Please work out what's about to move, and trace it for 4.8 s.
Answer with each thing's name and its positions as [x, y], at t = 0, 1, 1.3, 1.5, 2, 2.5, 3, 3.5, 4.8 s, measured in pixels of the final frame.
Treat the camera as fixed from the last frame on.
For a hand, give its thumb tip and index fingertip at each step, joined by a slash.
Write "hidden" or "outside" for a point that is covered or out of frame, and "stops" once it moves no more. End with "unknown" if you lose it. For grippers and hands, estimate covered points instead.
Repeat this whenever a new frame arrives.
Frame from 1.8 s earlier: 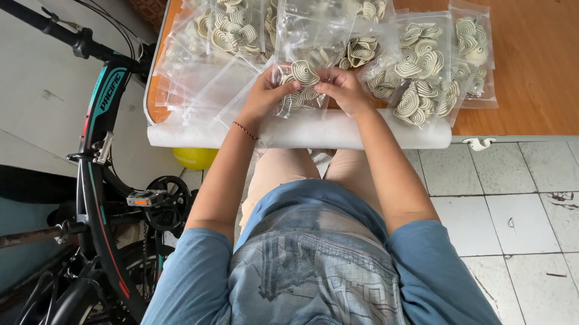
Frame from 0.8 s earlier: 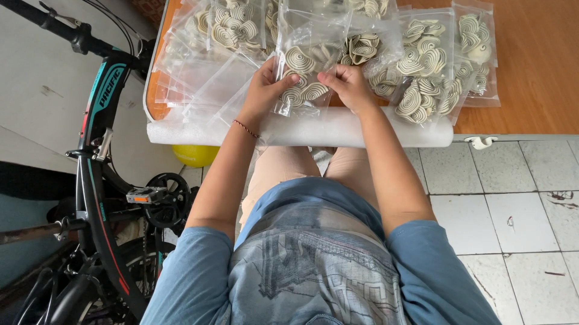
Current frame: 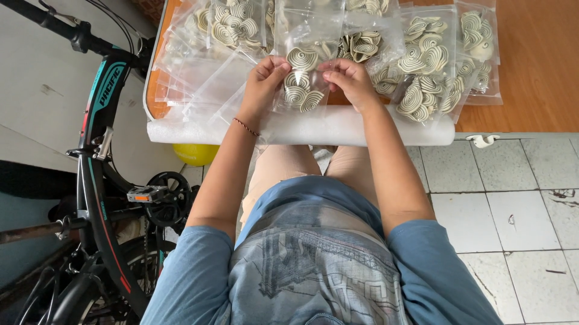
clear zip bag of spiral crackers: [307, 57] [318, 66] [320, 65] [310, 58] [296, 58] [294, 58] [298, 58] [301, 58] [307, 64]
left hand: [286, 66]/[287, 66] [297, 72]/[305, 62] [311, 101]/[313, 72] [304, 91]/[307, 66] [304, 94]/[304, 72] [300, 88]/[298, 75] [300, 85]/[298, 78] [302, 85]/[299, 79] [302, 90]/[301, 80]
right hand: [325, 75]/[320, 69] [315, 80]/[316, 70] [317, 77]/[318, 68] [319, 84]/[317, 69] [306, 89]/[312, 82] [302, 94]/[310, 86] [306, 92]/[314, 85] [301, 88]/[311, 86] [328, 67]/[315, 61]

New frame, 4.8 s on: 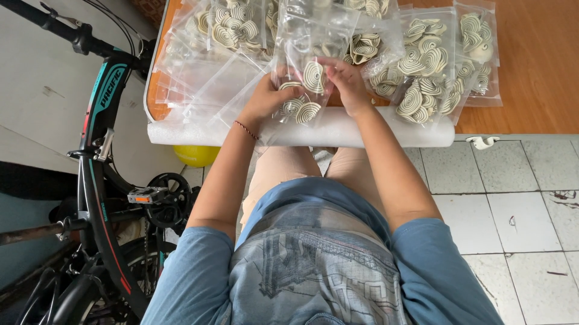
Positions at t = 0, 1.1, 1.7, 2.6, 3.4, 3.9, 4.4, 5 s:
clear zip bag of spiral crackers: [308, 65] [305, 63] [304, 65] [303, 63] [287, 58] [294, 60] [272, 53] [272, 51]
left hand: [303, 91]/[302, 81] [301, 90]/[301, 82] [299, 87]/[299, 78] [299, 86]/[300, 73] [287, 74]/[285, 68] [297, 85]/[292, 76] [273, 62]/[272, 49] [271, 61]/[270, 44]
right hand: [329, 68]/[316, 62] [308, 65]/[298, 41] [312, 65]/[309, 61] [312, 73]/[308, 71] [294, 87]/[301, 61] [306, 88]/[309, 65] [393, 63]/[382, 49] [340, 65]/[340, 48]

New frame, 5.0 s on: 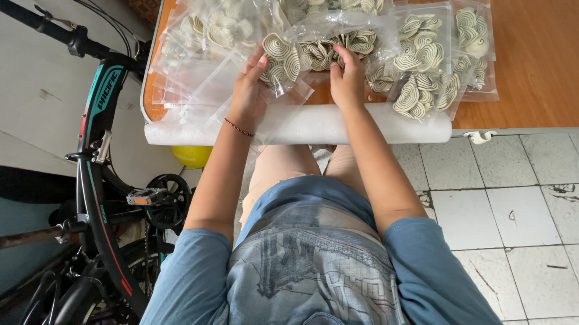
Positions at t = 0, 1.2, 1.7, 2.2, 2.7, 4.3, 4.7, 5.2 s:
clear zip bag of spiral crackers: [267, 50] [283, 54] [284, 53] [277, 52] [282, 53] [287, 60] [286, 63] [290, 65]
spiral cracker: hidden hidden hidden hidden hidden [303, 113] [292, 133] [347, 21]
left hand: [266, 60]/[264, 43] [284, 75]/[288, 59] [282, 73]/[280, 69] [279, 75]/[275, 67] [276, 70]/[279, 62] [291, 78]/[295, 64] [291, 80]/[293, 66] [292, 83]/[295, 67]
right hand: [336, 63]/[335, 45] [333, 44]/[336, 43] [345, 53]/[334, 55] [281, 87]/[293, 73] [287, 85]/[297, 68] outside/[326, 6] [287, 136]/[289, 124] [341, 35]/[340, 13]

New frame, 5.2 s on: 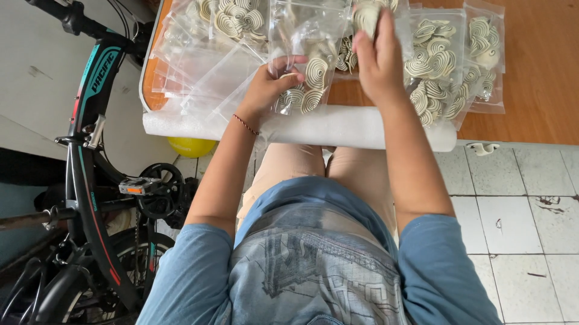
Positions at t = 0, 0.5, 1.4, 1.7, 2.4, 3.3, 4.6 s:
clear zip bag of spiral crackers: [302, 59] [306, 59] [297, 50] [297, 50] [295, 50] [286, 44] [292, 55]
spiral cracker: [365, 18] [340, 23] [300, 32] [292, 35] [285, 41] [279, 34] [284, 51]
left hand: [304, 78]/[307, 61] [305, 81]/[308, 63] [299, 70]/[299, 53] [298, 69]/[294, 53] [299, 69]/[297, 63] [290, 61]/[291, 46] [297, 70]/[297, 53]
right hand: [360, 32]/[361, 9] outside/[377, 3] [318, 31]/[328, 25] [312, 41]/[310, 39] [303, 41]/[301, 37] [290, 70]/[297, 43] [298, 47]/[297, 47]

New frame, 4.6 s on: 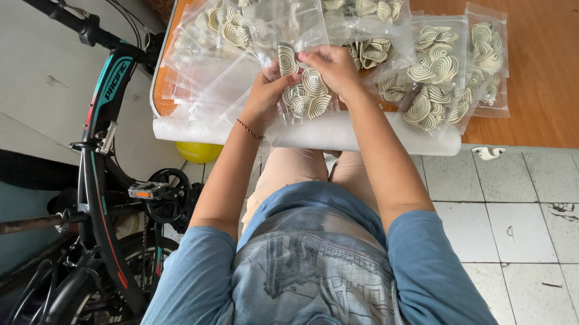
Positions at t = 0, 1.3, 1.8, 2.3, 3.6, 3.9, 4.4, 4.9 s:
clear zip bag of spiral crackers: [295, 63] [288, 69] [284, 54] [284, 47] [262, 33] [258, 30] [284, 26] [298, 81]
spiral cracker: [287, 60] [283, 87] [271, 66] [279, 63] [254, 55] [249, 53] [270, 56] hidden
left hand: [299, 78]/[299, 61] [279, 62]/[277, 50] [283, 65]/[277, 59] [307, 87]/[295, 58] [268, 58]/[264, 36] [261, 56]/[252, 34] [288, 64]/[284, 52] [283, 99]/[302, 84]
right hand: [301, 56]/[300, 56] [302, 60]/[297, 61] [329, 66]/[320, 63] [318, 75]/[325, 64] [307, 90]/[310, 81] [294, 103]/[296, 91] [300, 99]/[294, 97] [313, 82]/[312, 77]

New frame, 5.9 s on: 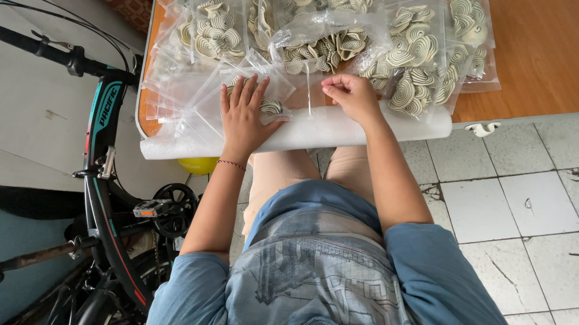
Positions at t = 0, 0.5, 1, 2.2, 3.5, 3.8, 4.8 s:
spiral cracker: hidden hidden hidden [321, 95] [295, 100] [289, 100] [279, 90]
left hand: [287, 117]/[267, 79] [289, 118]/[266, 80] [294, 125]/[257, 75] [293, 125]/[260, 76] [276, 107]/[269, 78] stops
right hand: [326, 87]/[323, 83] [334, 45]/[333, 58] [324, 42]/[322, 46] [329, 96]/[331, 82] [312, 103]/[313, 100] [308, 112]/[302, 104] [296, 110]/[293, 101]

